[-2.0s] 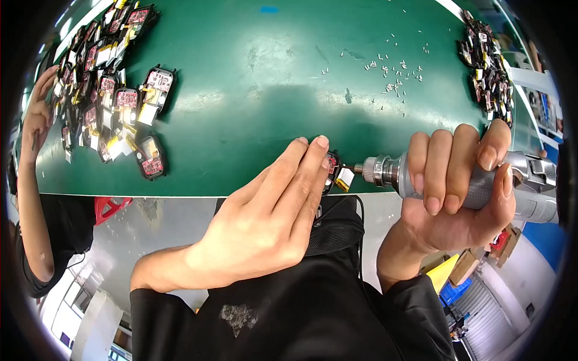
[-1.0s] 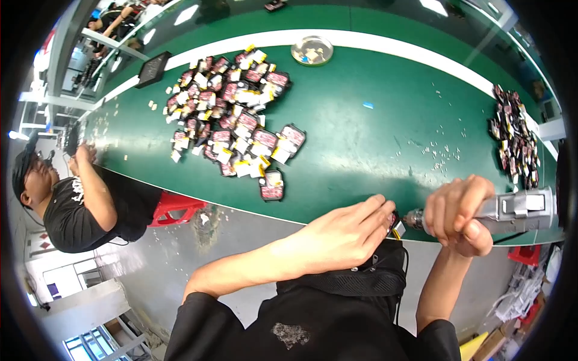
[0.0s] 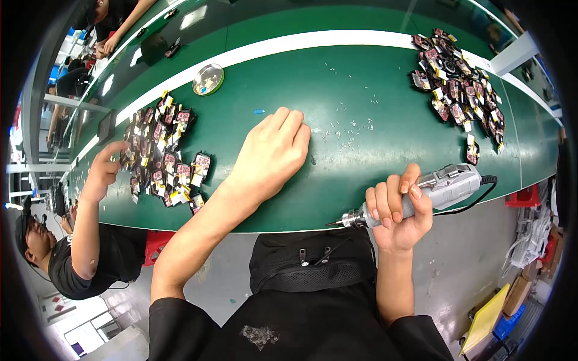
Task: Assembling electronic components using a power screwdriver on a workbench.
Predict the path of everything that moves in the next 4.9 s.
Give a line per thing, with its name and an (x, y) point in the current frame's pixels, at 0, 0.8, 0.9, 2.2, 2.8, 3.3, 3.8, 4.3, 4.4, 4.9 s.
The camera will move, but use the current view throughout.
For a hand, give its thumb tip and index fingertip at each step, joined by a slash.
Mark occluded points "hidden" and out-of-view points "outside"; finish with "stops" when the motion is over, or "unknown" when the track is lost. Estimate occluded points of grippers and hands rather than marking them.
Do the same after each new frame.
silver electric screwdriver: (417, 199) (403, 214) (401, 214) (398, 194) (400, 189) (375, 223) (337, 237) (361, 208) (353, 203) (322, 201)
black module with red circuit board: (172, 49) (172, 49) (172, 49) (153, 61) (183, 63) (282, 204) (295, 211) (295, 215) (297, 215) (300, 216)
left hand: (294, 138)/(299, 130) (301, 208)/(308, 214) (302, 209)/(308, 215) (152, 71)/(140, 73) (180, 73)/(186, 53) (270, 217)/(280, 192) (284, 224)/(287, 204) (277, 236)/(286, 210) stops
right hand: (415, 186)/(408, 190) (451, 196)/(439, 196) (450, 197)/(439, 196) (410, 177)/(404, 180) (410, 173)/(403, 177) (385, 208)/(376, 210) (317, 231)/(313, 231) (395, 195)/(376, 191) (379, 186)/(366, 183) (329, 188)/(327, 198)

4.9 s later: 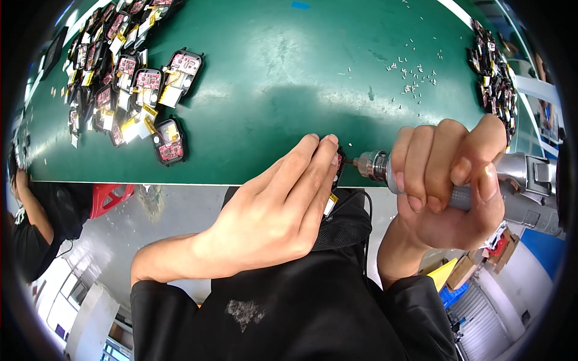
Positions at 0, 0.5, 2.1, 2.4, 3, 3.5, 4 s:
silver electric screwdriver: (465, 180) (491, 182) (478, 210) (480, 213) (458, 176) (461, 169) (463, 171)
black module with red circuit board: (336, 168) (337, 183) hidden hidden hidden hidden hidden
black module with red circuit board: (473, 9) (473, 9) (473, 9) (473, 9) (473, 9) (442, 10) (359, 32)
left hand: (299, 193)/(323, 158) (301, 189)/(324, 157) (381, 181)/(370, 199) (376, 180)/(366, 195) outside outside (340, 58)/(360, 18)
right hand: (495, 174)/(469, 177) (477, 197)/(468, 176) (513, 211)/(509, 203) (512, 217)/(508, 208) (469, 163)/(463, 162) (461, 157)/(454, 157) (469, 159)/(463, 158)

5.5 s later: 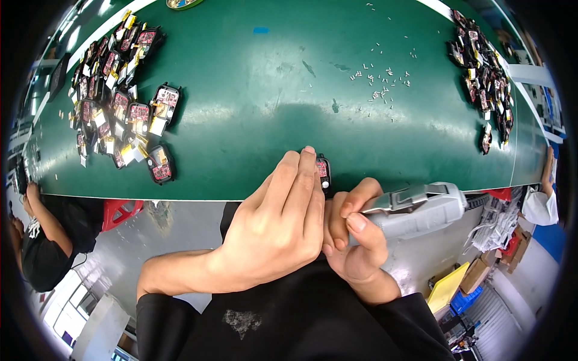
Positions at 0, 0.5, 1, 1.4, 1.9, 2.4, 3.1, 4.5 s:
silver electric screwdriver: (388, 217) (449, 188) (425, 179) (458, 182) (460, 181) (447, 183) (448, 184) (466, 209)
left hand: (300, 209)/(301, 174) (294, 203)/(308, 173) (295, 204)/(308, 176) (298, 206)/(313, 173) (127, 107)/(113, 76) (301, 102)/(308, 84) (259, 99)/(252, 105) (329, 187)/(334, 191)
right hand: (361, 216)/(354, 206) (506, 179)/(482, 175) (467, 172)/(443, 175) (428, 200)/(419, 183) (467, 168)/(456, 167) (459, 169)/(450, 169) (456, 171)/(449, 173) (508, 202)/(503, 197)

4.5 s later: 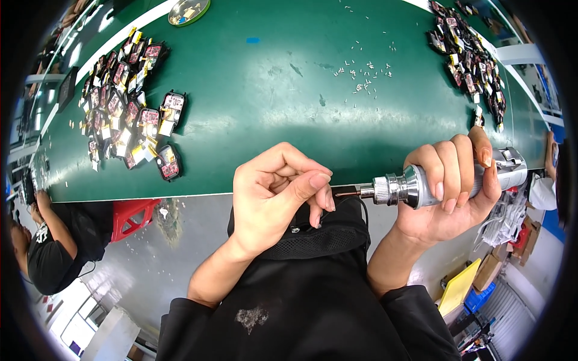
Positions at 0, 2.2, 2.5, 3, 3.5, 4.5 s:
silver electric screwdriver: (453, 180) (445, 186) (445, 179) (441, 160) (438, 156) (392, 191)
black module with red circuit board: outside outside outside outside outside (293, 144)
left hand: (319, 171)/(324, 175) (330, 187)/(329, 206) (337, 183)/(338, 190) (264, 51)/(250, 74) outside (275, 154)/(288, 129)
right hand: (496, 167)/(489, 162) (493, 177)/(485, 169) (489, 163)/(481, 157) (448, 141)/(440, 142) (442, 142)/(436, 141) (396, 177)/(386, 176)

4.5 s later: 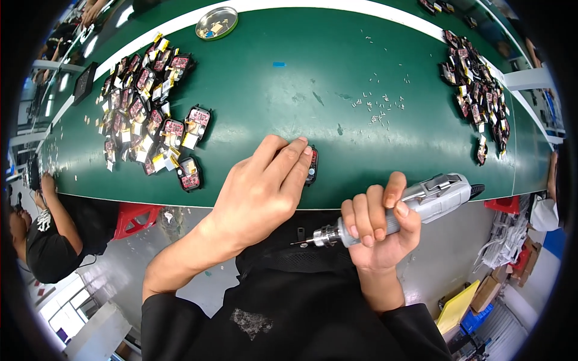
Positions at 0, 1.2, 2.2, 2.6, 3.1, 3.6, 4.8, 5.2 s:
silver electric screwdriver: (397, 215) (431, 181) (468, 194) (441, 190) (446, 192) (448, 193) (454, 209) (457, 195)
black module with red circuit board: (310, 166) (333, 183) (229, 149) hidden hidden hidden hidden hidden
left hand: (293, 174)/(308, 153) (308, 213)/(326, 183) (242, 169)/(250, 137) (212, 111)/(213, 83) (339, 110)/(345, 103) (334, 153)/(331, 155) (355, 204)/(351, 211) (322, 154)/(332, 153)
right hand: (401, 203)/(393, 202) (469, 164)/(451, 162) (481, 194)/(471, 186) (451, 179)/(444, 179) (454, 182)/(448, 183) (459, 182)/(453, 182) (489, 205)/(483, 196) (488, 186)/(482, 180)

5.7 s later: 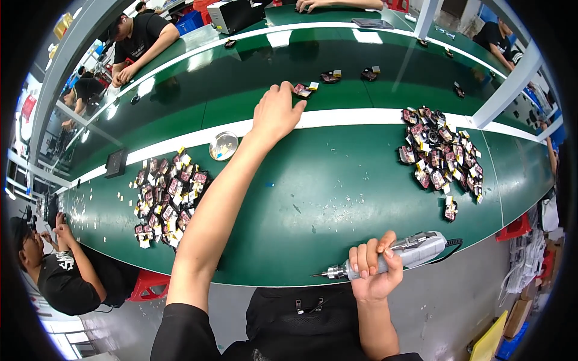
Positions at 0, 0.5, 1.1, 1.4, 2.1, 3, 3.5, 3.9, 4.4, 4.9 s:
silver electric screwdriver: (390, 258) (389, 257) (347, 284) (344, 289) (380, 269) (349, 250) (404, 259) (393, 255) stops
black module with red circuit board: (303, 89) (292, 128) (288, 242) (311, 259) (317, 269) (318, 267) (185, 204) hidden hidden hidden
left hand: (299, 101)/(287, 91) (294, 139)/(293, 121) (283, 245)/(285, 233) (301, 268)/(307, 253) (300, 287)/(309, 265) (299, 286)/(310, 263) (198, 226)/(194, 203) (301, 218)/(305, 205) (314, 205)/(316, 202) (308, 203)/(310, 198)
right hand: (389, 248)/(383, 249) (384, 250)/(380, 251) (345, 280)/(340, 281) (328, 284)/(325, 284) (404, 261)/(393, 261) (339, 254)/(343, 251) (408, 255)/(403, 252) (394, 248)/(388, 250) stops

